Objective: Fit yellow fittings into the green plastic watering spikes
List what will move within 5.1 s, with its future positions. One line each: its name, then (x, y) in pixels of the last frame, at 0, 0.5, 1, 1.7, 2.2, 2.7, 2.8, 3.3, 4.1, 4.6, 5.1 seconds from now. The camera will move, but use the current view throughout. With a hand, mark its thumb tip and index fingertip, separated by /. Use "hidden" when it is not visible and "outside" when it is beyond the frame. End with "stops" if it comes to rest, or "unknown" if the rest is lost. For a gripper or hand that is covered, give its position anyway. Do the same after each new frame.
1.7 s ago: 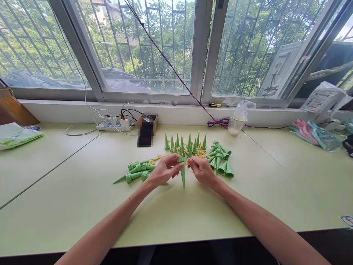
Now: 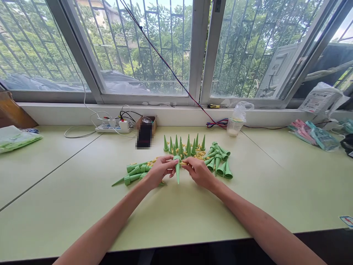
left hand: (180, 161)/(178, 164) (181, 163)/(179, 164) (182, 165)/(179, 164) (183, 166)/(181, 164) (182, 162)/(180, 161) (182, 163)/(180, 162) (182, 164)/(180, 162) (180, 164)/(178, 162) (184, 167)/(182, 164) (180, 163)/(180, 161) (183, 166)/(182, 162)
right hand: (183, 165)/(182, 166) (184, 165)/(185, 170) (184, 164)/(186, 174) (184, 163)/(189, 173) (185, 160)/(188, 169) (183, 163)/(188, 170) stops

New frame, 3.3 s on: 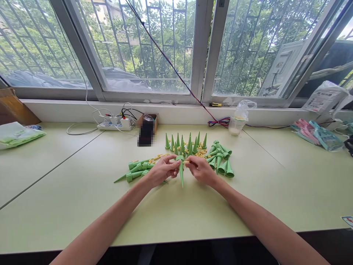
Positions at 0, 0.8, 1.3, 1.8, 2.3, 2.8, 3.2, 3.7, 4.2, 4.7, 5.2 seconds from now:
left hand: (181, 162)/(179, 159) (186, 165)/(183, 162) (181, 160)/(181, 159) (184, 163)/(184, 160) (183, 160)/(183, 156) (184, 161)/(186, 153) stops

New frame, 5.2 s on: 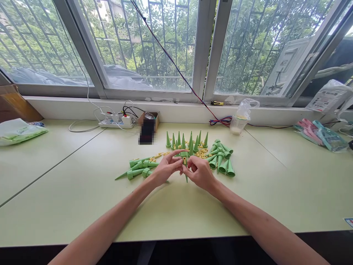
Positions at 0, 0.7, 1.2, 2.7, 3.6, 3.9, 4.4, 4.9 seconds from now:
green plastic watering spike: (185, 166) (186, 166) (185, 166) (178, 177) (175, 183) (172, 182) (174, 172) (175, 177)
yellow valve fitting: (185, 160) (186, 162) (185, 161) (183, 172) (178, 175) (177, 177) (179, 167) (181, 173)
left hand: (184, 160)/(188, 150) (185, 161)/(189, 151) (185, 161)/(188, 151) (181, 163)/(177, 167) (179, 170)/(177, 166) (181, 170)/(180, 167) (177, 159)/(177, 160) (178, 162)/(178, 162)
right hand: (184, 166)/(191, 170) (185, 167)/(190, 171) (185, 166)/(189, 171) (185, 166)/(191, 173) (185, 165)/(182, 164) (185, 165)/(182, 166) (186, 162)/(189, 168) (184, 163)/(195, 170)

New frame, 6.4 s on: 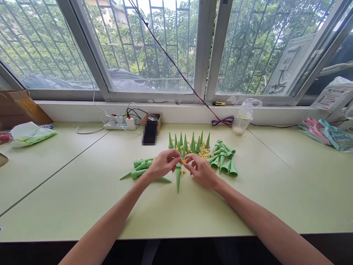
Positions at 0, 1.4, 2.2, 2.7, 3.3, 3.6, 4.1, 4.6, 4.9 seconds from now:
green plastic watering spike: (178, 176) (177, 176) (179, 170) (179, 165) stops
yellow valve fitting: (183, 173) (182, 171) (185, 165) (184, 160) stops
small yellow fitting: (183, 161) (190, 154) (192, 153) (192, 155) (189, 157) (188, 158) stops
right hand: (185, 164)/(184, 161) (191, 157)/(190, 157) (194, 155)/(193, 157) (193, 157)/(192, 159) (190, 159)/(189, 160) (189, 159)/(187, 159) (188, 160)/(187, 160) stops

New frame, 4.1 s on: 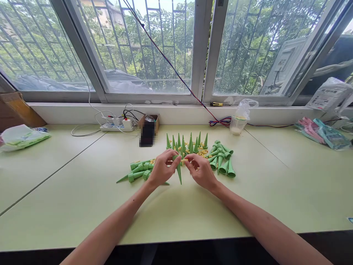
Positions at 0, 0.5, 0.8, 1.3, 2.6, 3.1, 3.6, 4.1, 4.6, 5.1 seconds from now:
left hand: (181, 158)/(179, 162) (182, 158)/(179, 163) (182, 158)/(179, 163) (182, 158)/(179, 162) (182, 158)/(179, 162) (181, 158)/(179, 161) (181, 157)/(179, 161) (183, 159)/(181, 162) (186, 164)/(182, 160) (187, 167)/(184, 164)
right hand: (185, 161)/(184, 161) (185, 162)/(184, 162) (185, 161)/(184, 164) (185, 161)/(184, 163) (185, 162)/(185, 162) (186, 161)/(185, 162) (185, 162)/(184, 161) (186, 161)/(185, 164) (186, 160)/(188, 168) (186, 159)/(193, 171)

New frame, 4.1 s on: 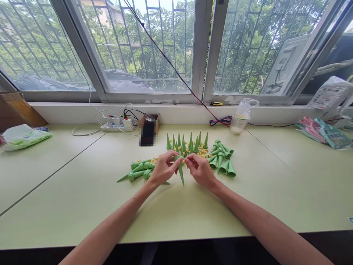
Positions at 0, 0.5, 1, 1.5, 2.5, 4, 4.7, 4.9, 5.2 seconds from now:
left hand: (183, 159)/(181, 161) (186, 163)/(182, 160) (188, 166)/(184, 163) (187, 165)/(184, 162) (185, 162)/(181, 158) (186, 164)/(184, 156) stops
right hand: (186, 160)/(186, 164) (186, 159)/(189, 167) (187, 159)/(193, 170) (187, 158)/(191, 170) (187, 160)/(186, 161) (186, 159)/(188, 166) stops

